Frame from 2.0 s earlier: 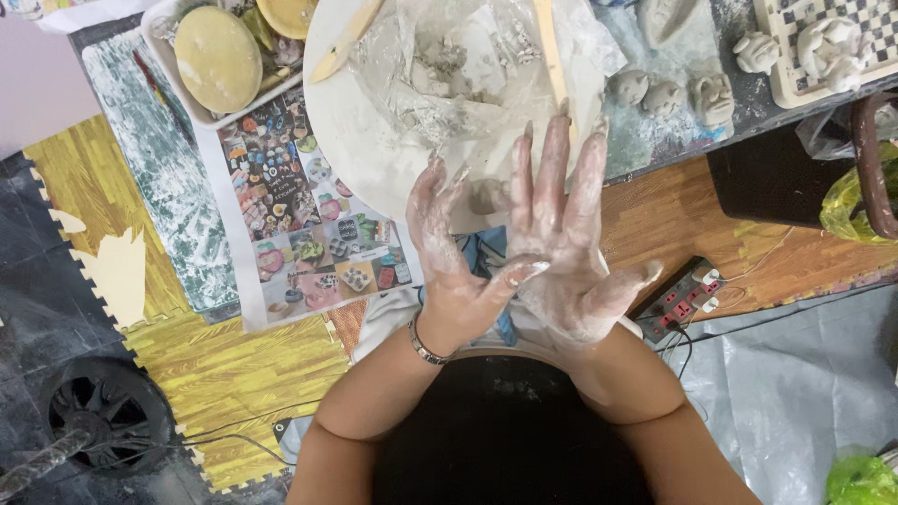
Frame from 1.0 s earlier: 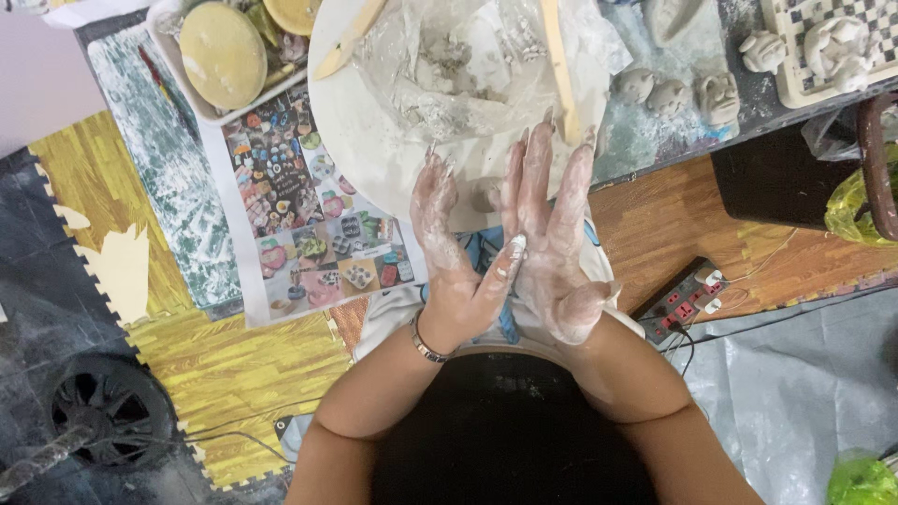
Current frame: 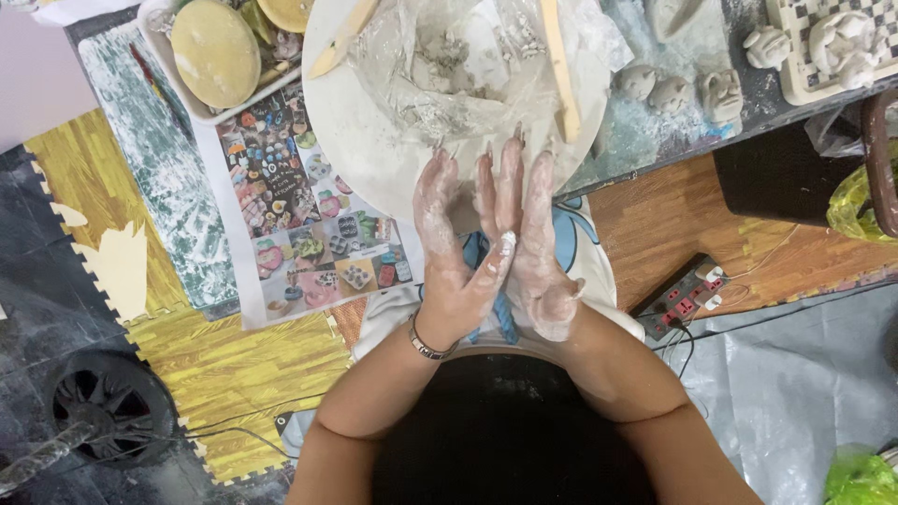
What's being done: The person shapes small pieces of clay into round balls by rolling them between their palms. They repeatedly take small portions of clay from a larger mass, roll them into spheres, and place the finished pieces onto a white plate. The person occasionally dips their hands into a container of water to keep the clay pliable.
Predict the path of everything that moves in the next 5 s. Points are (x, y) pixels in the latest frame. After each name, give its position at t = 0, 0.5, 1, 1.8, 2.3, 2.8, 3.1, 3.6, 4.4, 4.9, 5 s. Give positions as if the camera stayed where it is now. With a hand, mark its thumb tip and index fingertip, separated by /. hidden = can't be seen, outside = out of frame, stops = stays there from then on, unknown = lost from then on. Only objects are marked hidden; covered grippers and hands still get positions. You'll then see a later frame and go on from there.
tiny grey clay ball: hidden hidden hidden hidden hidden hidden hidden hidden (432, 194) (434, 211) (435, 215)
left hand: (508, 239)/(444, 174) (523, 282)/(518, 230) (499, 287)/(499, 266) (531, 286)/(510, 279) (545, 276)/(464, 205) (445, 264)/(433, 159) (357, 247)/(415, 140) (317, 261)/(396, 148) (351, 211)/(483, 132) (344, 211)/(463, 141) (333, 214)/(450, 132)
right hand: (588, 291)/(545, 157) (608, 334)/(549, 178) (610, 325)/(552, 172) (612, 271)/(510, 195) (655, 202)/(575, 128) (541, 223)/(524, 146) (417, 316)/(439, 203) (421, 294)/(397, 236) (412, 273)/(361, 234) (498, 280)/(454, 136) (473, 306)/(441, 210)

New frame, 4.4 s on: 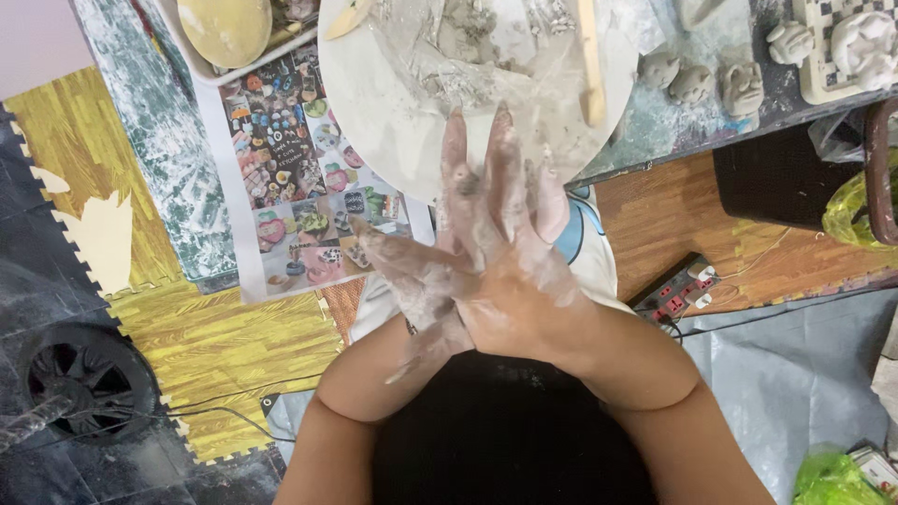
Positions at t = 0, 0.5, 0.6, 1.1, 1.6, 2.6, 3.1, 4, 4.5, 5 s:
round white turntable plate: (477, 56) (477, 56) (477, 56) (477, 56) (477, 56) (477, 56) (475, 82) (482, 79) stops
tiny grey clay ball: (464, 182) (465, 201) (465, 204) (465, 221) (492, 207) (540, 181) (525, 174) hidden hidden hidden
left hand: (378, 195)/(520, 119) (366, 195)/(495, 128) (355, 198)/(484, 118) (349, 213)/(481, 131) (431, 217)/(531, 202) (431, 253)/(470, 212) (493, 260)/(455, 184) (511, 277)/(484, 210) stops
right hand: (436, 263)/(391, 220) (549, 278)/(509, 120) (510, 303)/(483, 200) (491, 309)/(477, 281) (525, 299)/(509, 258) (536, 242)/(551, 214) (521, 236)/(532, 211) (534, 209)/(551, 184) (535, 198)/(588, 127) (528, 200)/(595, 122)

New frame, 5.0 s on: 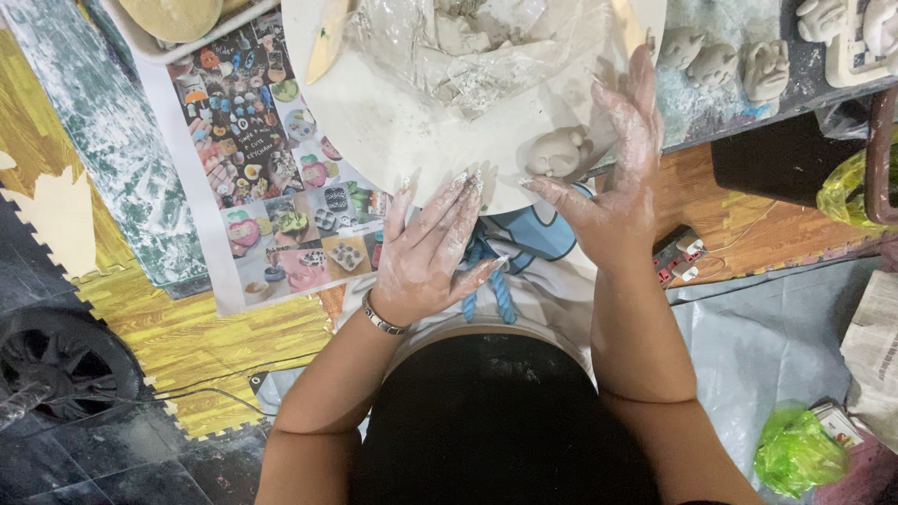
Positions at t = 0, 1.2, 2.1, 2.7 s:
right hand: (521, 182)/(599, 96) (522, 179)/(599, 79) (537, 179)/(610, 94) (557, 225)/(619, 154)

